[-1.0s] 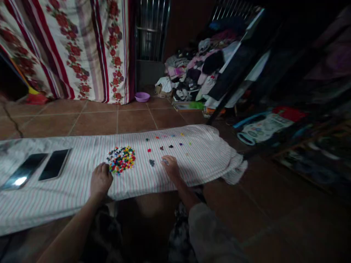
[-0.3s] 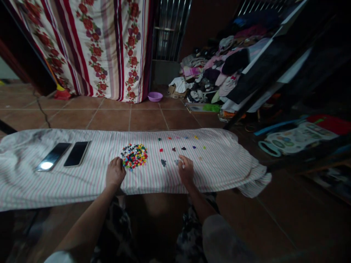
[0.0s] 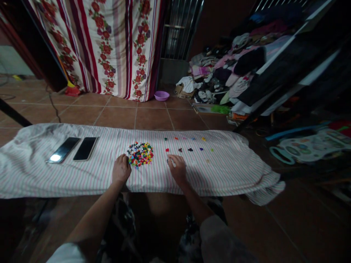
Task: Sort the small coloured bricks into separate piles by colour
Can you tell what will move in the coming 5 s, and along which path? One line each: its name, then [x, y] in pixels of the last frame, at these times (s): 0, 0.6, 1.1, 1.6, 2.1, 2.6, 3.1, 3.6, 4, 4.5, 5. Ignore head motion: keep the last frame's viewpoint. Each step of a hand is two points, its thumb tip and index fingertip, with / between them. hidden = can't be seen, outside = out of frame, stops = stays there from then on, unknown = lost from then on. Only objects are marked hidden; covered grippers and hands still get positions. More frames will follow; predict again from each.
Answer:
small tan brick: hidden hidden hidden hidden [134, 148] [153, 153] [206, 161] [208, 161] [206, 162] [208, 163] [205, 163]
right hand: [170, 160]/[167, 158] [136, 160]/[133, 161] [134, 153]/[131, 153] [130, 149]/[130, 152] [135, 150]/[132, 150] [155, 155]/[152, 154] [209, 164]/[206, 161] [208, 165]/[206, 160] [207, 164]/[203, 163] [208, 165]/[207, 165] [206, 164]/[206, 160]

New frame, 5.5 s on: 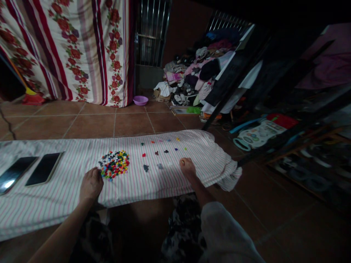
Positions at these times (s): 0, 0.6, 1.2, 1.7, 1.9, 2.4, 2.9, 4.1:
right hand: [182, 162]/[180, 163] [181, 158]/[179, 157] [125, 166]/[123, 167] [106, 168]/[105, 169] [107, 166]/[107, 168] [106, 167]/[106, 166] [108, 166]/[106, 166] [117, 166]/[113, 164]

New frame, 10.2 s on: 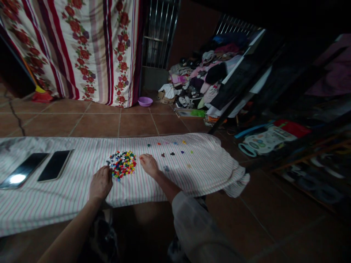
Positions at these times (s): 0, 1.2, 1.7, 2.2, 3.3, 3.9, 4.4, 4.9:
small orange brick: [140, 157] [159, 143] [159, 144] [159, 143] hidden hidden hidden hidden
right hand: [142, 160]/[138, 160] [161, 145]/[160, 143] [160, 145]/[159, 145] [159, 144]/[159, 144] [118, 169]/[116, 171] [119, 169]/[118, 171] [120, 166]/[116, 165] [139, 157]/[135, 155]

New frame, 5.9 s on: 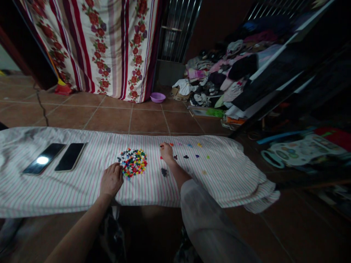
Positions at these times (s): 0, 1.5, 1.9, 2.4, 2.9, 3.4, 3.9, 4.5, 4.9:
small dark blue brick: hidden hidden hidden hidden hidden hidden hidden [160, 154] [182, 159]
right hand: [163, 148]/[159, 146] [161, 150]/[157, 146] [136, 159]/[133, 160] [130, 164]/[128, 164] [129, 164]/[128, 163] [129, 164]/[126, 166] [128, 164]/[126, 165] [160, 157]/[157, 155] [183, 162]/[180, 159]

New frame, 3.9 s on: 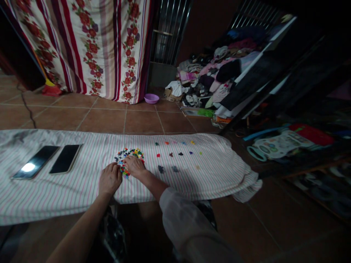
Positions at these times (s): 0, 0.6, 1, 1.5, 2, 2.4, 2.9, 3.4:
small dark blue brick: hidden [156, 152] [177, 156] [186, 158] [194, 155] [190, 154] stops
left hand: [119, 170]/[120, 168] [119, 170]/[120, 165] [118, 171]/[116, 167] [114, 174]/[112, 173] stops
right hand: [125, 163]/[124, 164] [157, 155]/[154, 153] [178, 159]/[175, 156] [188, 161]/[184, 156] [196, 158]/[192, 153] [194, 157]/[190, 153] [189, 155]/[189, 151] [190, 154]/[188, 152]

